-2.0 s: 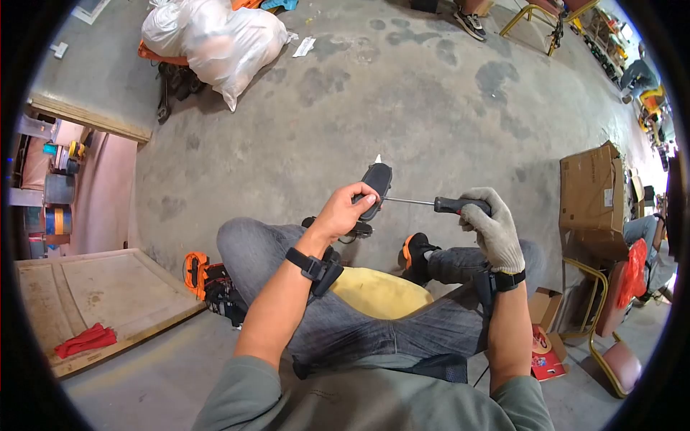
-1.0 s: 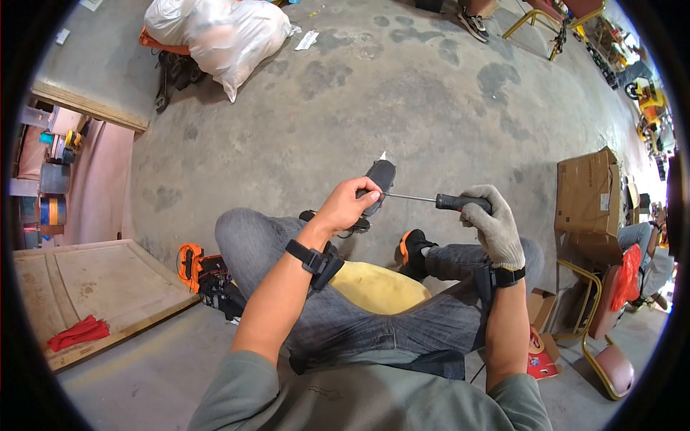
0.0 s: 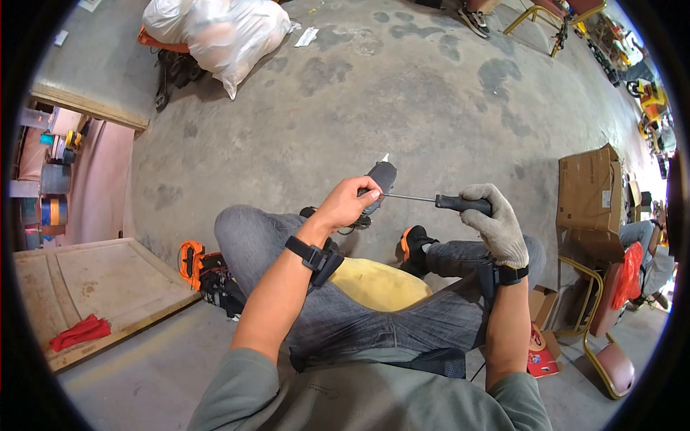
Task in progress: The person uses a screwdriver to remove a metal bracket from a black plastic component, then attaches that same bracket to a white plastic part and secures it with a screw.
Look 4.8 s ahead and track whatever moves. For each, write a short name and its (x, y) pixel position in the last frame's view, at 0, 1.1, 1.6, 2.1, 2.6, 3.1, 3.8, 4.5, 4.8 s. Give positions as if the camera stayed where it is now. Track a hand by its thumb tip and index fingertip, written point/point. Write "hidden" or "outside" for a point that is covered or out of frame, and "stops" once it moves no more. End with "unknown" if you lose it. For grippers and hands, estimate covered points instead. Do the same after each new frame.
screwdriver with black and red handle: (443, 201) (451, 194) (457, 189) (457, 190) (458, 189) (459, 188) (466, 164) (440, 170) (440, 171)
black oval plastic display unit: (379, 184) (376, 177) (355, 160) (354, 161) (356, 162) (354, 164) (214, 160) (237, 330) hidden
left hand: (379, 193)/(378, 198) (368, 174)/(378, 162) (345, 164)/(360, 145) (338, 157)/(360, 144) (355, 160)/(364, 148) (349, 159)/(357, 154) (207, 171)/(211, 152) (233, 330)/(234, 334) (186, 280)/(189, 280)
right hand: (468, 216)/(467, 199) (479, 203)/(475, 190) (486, 199)/(482, 187) (486, 199)/(481, 187) unknown

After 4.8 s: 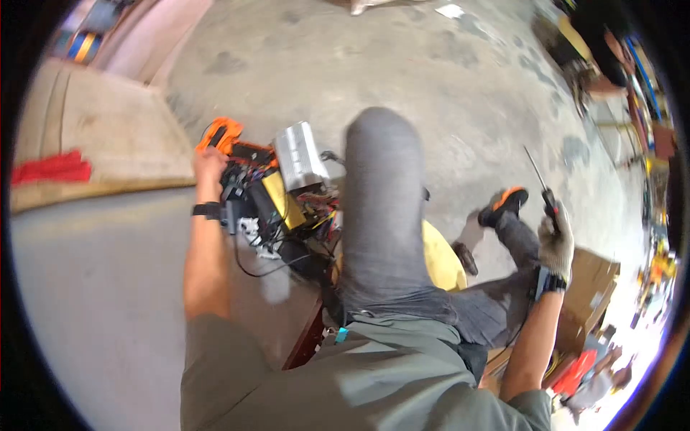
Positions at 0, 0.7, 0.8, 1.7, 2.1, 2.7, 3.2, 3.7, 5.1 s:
screwdriver with black and red handle: (548, 196) (546, 203) (544, 207) (551, 194) (581, 225) (610, 222) (579, 197) (575, 193) (569, 211)
black oval plastic display unit with cable: hidden (408, 192) (402, 195) (464, 175) (528, 141) (529, 123) (523, 132) (519, 136) (513, 162)
left hand: (220, 154)/(224, 155) (422, 178)/(415, 181) (421, 188)/(412, 192) (482, 164)/(481, 163) (554, 132)/(555, 136) (535, 93)/(557, 110) (535, 105)/(548, 105) (533, 111)/(547, 113) (535, 139)/(546, 151)
right hand: (560, 212)/(556, 202) (559, 218)/(552, 211) (557, 220)/(551, 214) (565, 211)/(559, 204) (591, 248)/(590, 237) (619, 251)/(618, 238) (591, 216)/(587, 207) (588, 215)/(586, 206) (581, 232)/(577, 222)

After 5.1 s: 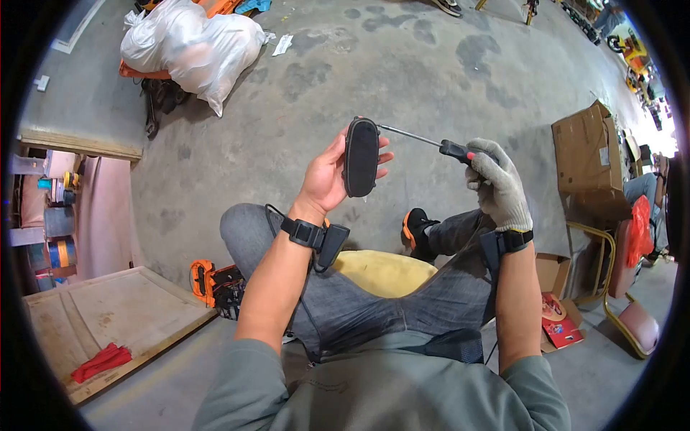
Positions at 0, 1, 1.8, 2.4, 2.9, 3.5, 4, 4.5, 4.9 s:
screwdriver with black and red handle: (446, 148) (442, 148) (442, 148) (440, 148) (438, 150) (438, 157) (438, 160) stops
black oval plastic display unit with cable: (361, 157) (368, 161) (367, 161) (366, 161) (365, 162) (365, 170) (366, 175) stops
left hand: (339, 132)/(369, 124) (361, 146)/(367, 123) (365, 150)/(366, 123) (368, 150)/(368, 124) (368, 152)/(368, 127) (373, 155)/(376, 130) (373, 159)/(379, 139) (377, 159)/(384, 139) (379, 162)/(386, 141)
right hand: (477, 155)/(472, 145) (474, 155)/(469, 145) (474, 156)/(469, 146) (472, 157)/(468, 147) (470, 162)/(466, 148) (467, 164)/(467, 148) (466, 176)/(470, 151) stops

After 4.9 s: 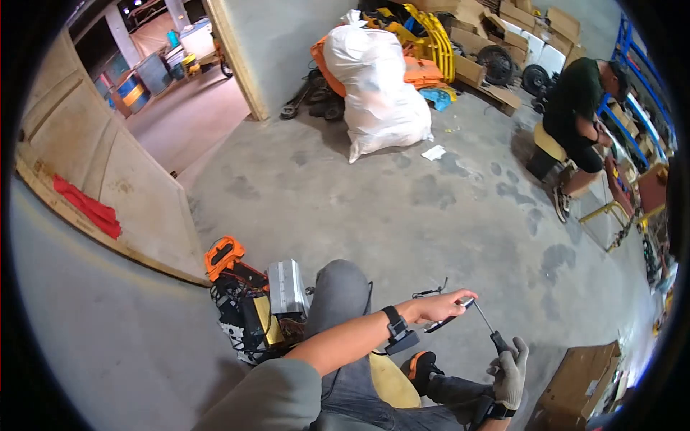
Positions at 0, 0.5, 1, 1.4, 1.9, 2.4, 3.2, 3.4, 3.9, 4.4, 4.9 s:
screwdriver with black and red handle: (496, 337) (499, 334) (501, 338) (500, 335) (496, 336) (497, 333) (496, 334) (498, 333) (498, 332) (515, 328) (523, 327)
black oval plastic display unit with cable: (450, 315) (449, 316) (449, 317) (449, 316) (450, 317) (450, 315) (451, 315) (450, 315) (452, 313) (458, 309) (462, 301)
left hand: (464, 312)/(476, 300) (463, 313)/(474, 302) (460, 309)/(469, 297) (461, 308)/(469, 296) (464, 310)/(472, 298) (464, 308)/(474, 298) (463, 309)/(475, 298) (463, 309)/(475, 298) (465, 307)/(475, 294) (464, 294)/(476, 288) (464, 289)/(482, 290)
right hand: (508, 351)/(514, 340) (511, 351)/(519, 341) (514, 353)/(518, 345) (512, 351)/(521, 339) (513, 349)/(513, 343) (513, 348)/(520, 338) (516, 347)/(516, 340) (517, 345)/(520, 337) (512, 348)/(515, 338) (531, 344)/(518, 343) (532, 343)/(519, 342)

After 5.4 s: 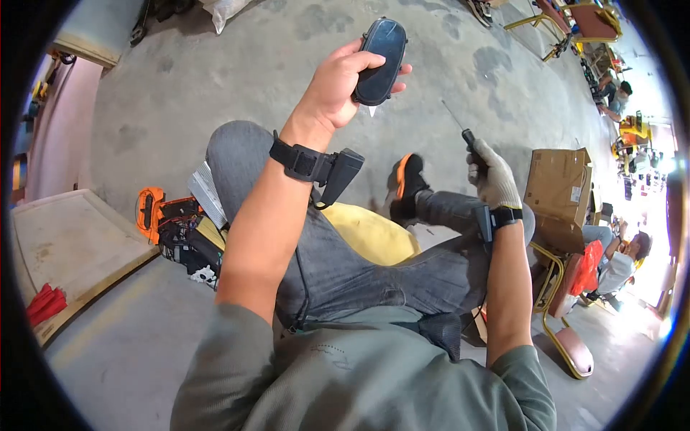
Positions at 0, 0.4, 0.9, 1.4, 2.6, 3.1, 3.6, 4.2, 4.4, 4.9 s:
screwdriver with black and red handle: (467, 135) (403, 165) (403, 187) (415, 186) (480, 80) (480, 70) (465, 114) (501, 52) (495, 70) (472, 102)
black oval plastic display unit with cable: (379, 61) (359, 62) (339, 59) (340, 64) (446, 70) (451, 63) (449, 109) (473, 40) (474, 50) (452, 89)
left hand: (380, 57)/(396, 46) (359, 65)/(369, 50) (344, 59)/(336, 47) (349, 62)/(333, 53) (442, 102)/(428, 82) (447, 104)/(421, 76) (508, 128)/(503, 122) (435, 67)/(399, 47) (341, 27)/(336, 30) (246, 189)/(246, 190)
right hand: (478, 143)/(472, 151) (405, 167)/(406, 174) (407, 192)/(408, 197) (414, 189)/(418, 198) (471, 120)/(462, 119) (472, 121)/(470, 109) (485, 126)/(485, 113) (485, 118)/(489, 98) (479, 93)/(472, 77) (460, 108)/(458, 112)

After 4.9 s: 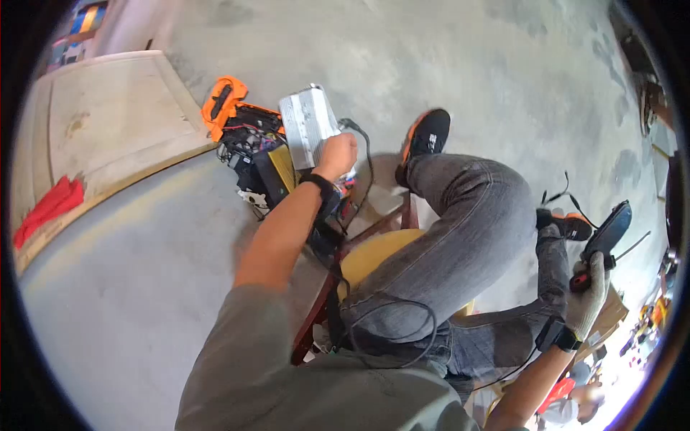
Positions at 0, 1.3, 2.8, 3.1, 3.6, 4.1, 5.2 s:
screwdriver with black and red handle: (609, 262) (570, 229) (567, 229) (566, 228) (565, 229) (565, 229) (577, 248)
black oval plastic display unit with cable: (608, 232) (562, 211) (558, 210) (557, 209) (556, 210) (557, 211) (576, 228)
left hand: (351, 147)/(349, 147) (356, 162)/(357, 157) (361, 151)/(358, 148) (363, 151)/(361, 144) (366, 150)/(365, 145) (367, 149)/(365, 147) (465, 143)/(461, 145)
right hand: (599, 258)/(594, 253) (558, 228)/(557, 225) (553, 228)/(553, 225) (554, 228)/(553, 224) (553, 228)/(552, 225) (554, 227)/(552, 226) (571, 241)/(569, 237)

